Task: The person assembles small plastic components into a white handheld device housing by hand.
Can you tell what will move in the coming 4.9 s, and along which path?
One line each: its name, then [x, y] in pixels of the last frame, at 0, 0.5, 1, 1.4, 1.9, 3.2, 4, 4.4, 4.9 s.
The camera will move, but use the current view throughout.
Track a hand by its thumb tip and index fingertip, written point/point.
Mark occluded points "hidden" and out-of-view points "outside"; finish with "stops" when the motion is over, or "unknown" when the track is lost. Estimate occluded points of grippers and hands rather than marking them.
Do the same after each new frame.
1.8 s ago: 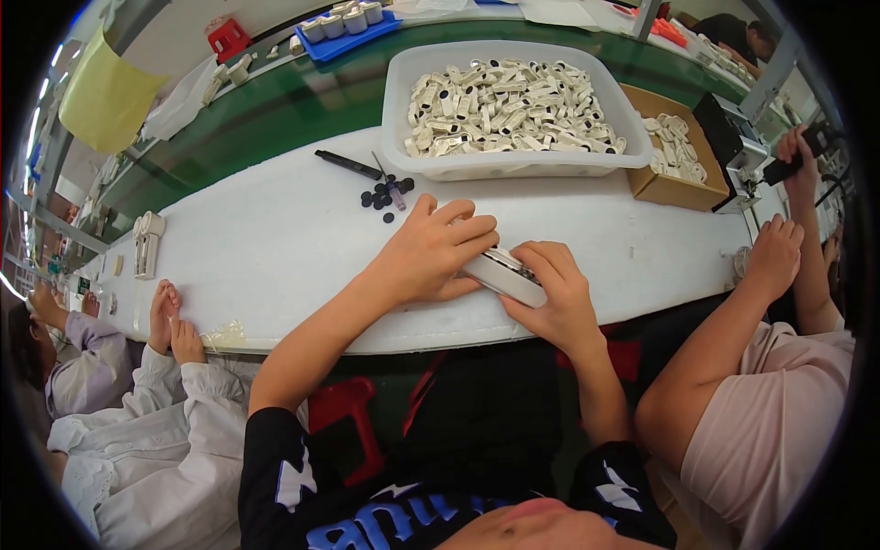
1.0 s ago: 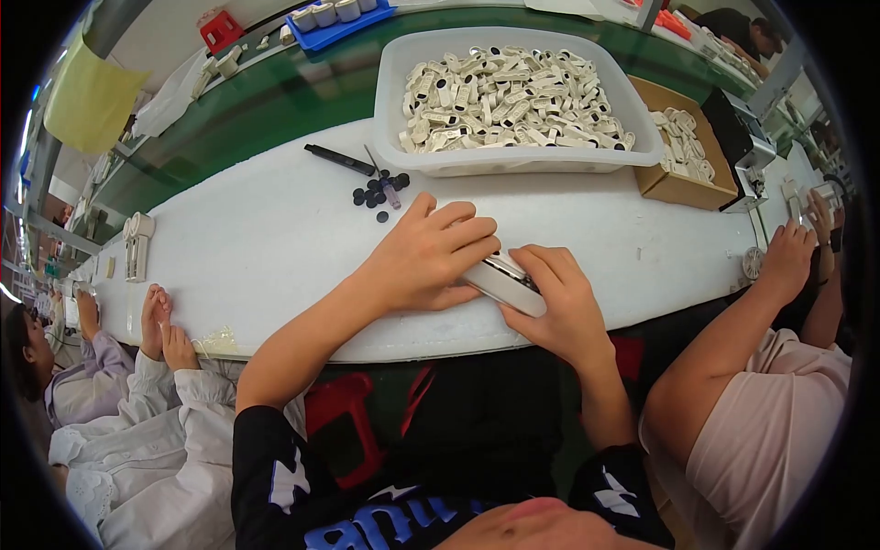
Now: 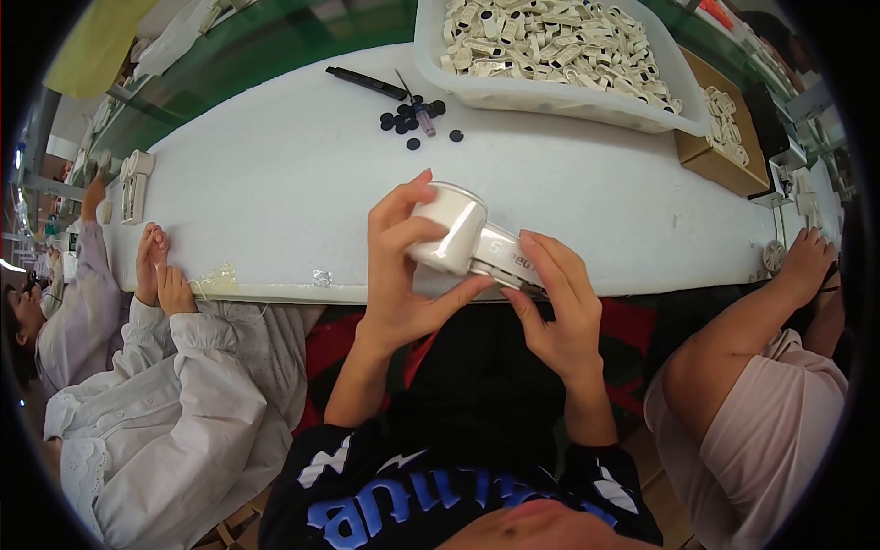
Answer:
white handheld fan: [477, 247] [475, 244] [481, 242] [486, 220] [502, 196] [534, 175] [532, 185] [528, 190] [530, 200]
left hand: [484, 280]/[442, 205] [479, 274]/[468, 222] [479, 272]/[470, 223] [492, 235]/[478, 184] [492, 219]/[507, 180] [528, 193]/[534, 146] [521, 199]/[539, 155] [516, 204]/[527, 159] [517, 213]/[523, 168]
right hand: [503, 291]/[524, 244] [505, 281]/[519, 237] [506, 282]/[519, 233] [508, 250]/[525, 206] [518, 238]/[538, 202] [553, 208]/[577, 186] [550, 220]/[580, 200] [538, 219]/[573, 199] [543, 226]/[570, 203]

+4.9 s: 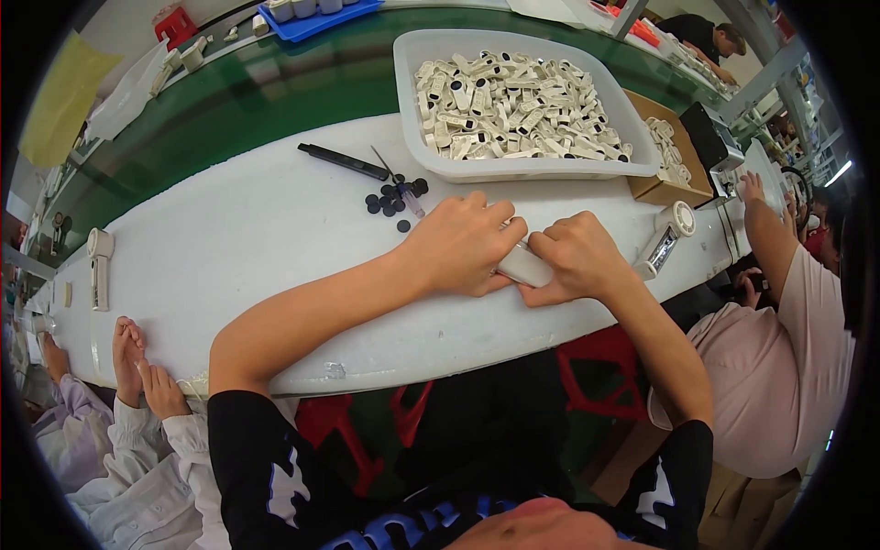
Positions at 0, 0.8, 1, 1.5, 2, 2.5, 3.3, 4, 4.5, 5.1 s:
white handheld fan: [512, 260] [511, 262] [512, 268] [508, 274] [509, 282] [526, 377] [503, 373] [504, 340] [471, 277] [475, 303]
left hand: [501, 274]/[503, 233] [489, 284]/[513, 250] [489, 288]/[512, 250] [479, 295]/[507, 248] [478, 295]/[508, 252] [505, 406]/[532, 371] [520, 390]/[535, 376] [494, 354]/[465, 290] [479, 274]/[438, 221] [471, 319]/[441, 249]
right hand: [526, 281]/[547, 256] [524, 290]/[557, 268] [520, 294]/[553, 273] [522, 297]/[549, 272] [522, 304]/[549, 279] [534, 386]/[549, 368] [543, 343]/[522, 337] [543, 377]/[561, 348] [503, 312]/[516, 283] [506, 323]/[529, 303]

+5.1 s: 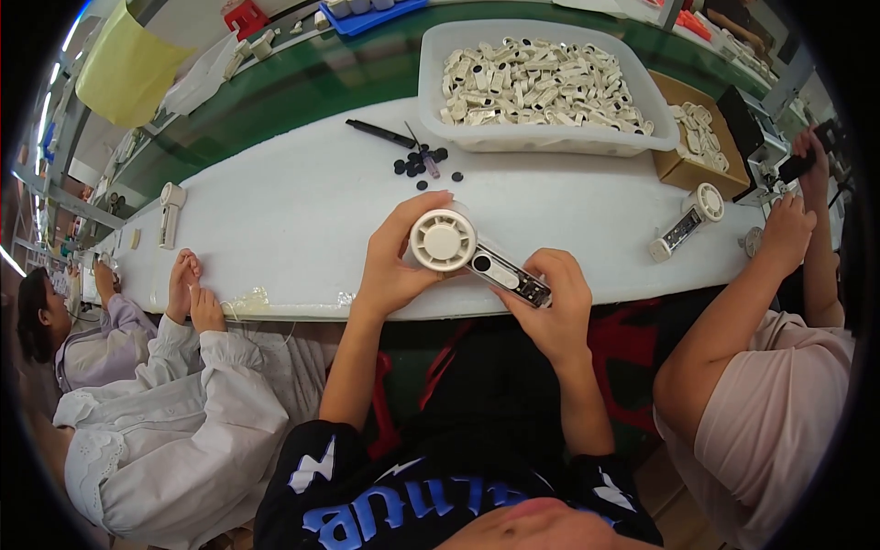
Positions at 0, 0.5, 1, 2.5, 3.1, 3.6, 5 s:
white handheld fan: [476, 257] [468, 271] [463, 270] [490, 355] stops
left hand: [470, 271]/[445, 204] [478, 312]/[425, 233] [473, 311]/[414, 237] [508, 361]/[511, 352] [515, 354]/[519, 344] [502, 354]/[499, 322] [502, 363]/[492, 331]
right hand: [510, 285]/[528, 264] [492, 313]/[505, 267] [490, 313]/[497, 262] [517, 318]/[509, 311] [519, 324]/[505, 321] [528, 331]/[499, 330] [532, 337]/[519, 329]

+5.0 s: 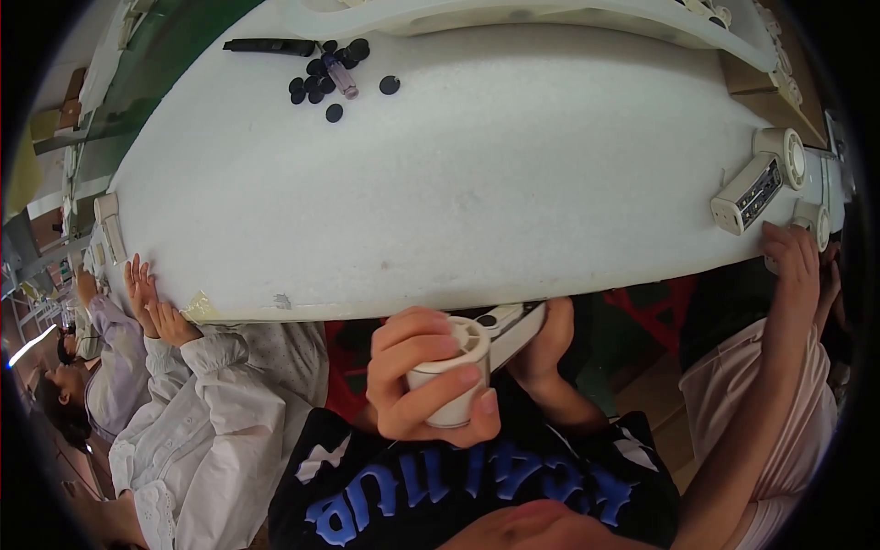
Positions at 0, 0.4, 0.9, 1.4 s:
left hand: [489, 387]/[469, 368] [492, 381]/[472, 368] [479, 371]/[461, 344] [496, 352]/[488, 323]
right hand: [537, 295]/[520, 273] [549, 283]/[508, 267] [543, 297]/[507, 285] [532, 270]/[504, 264]

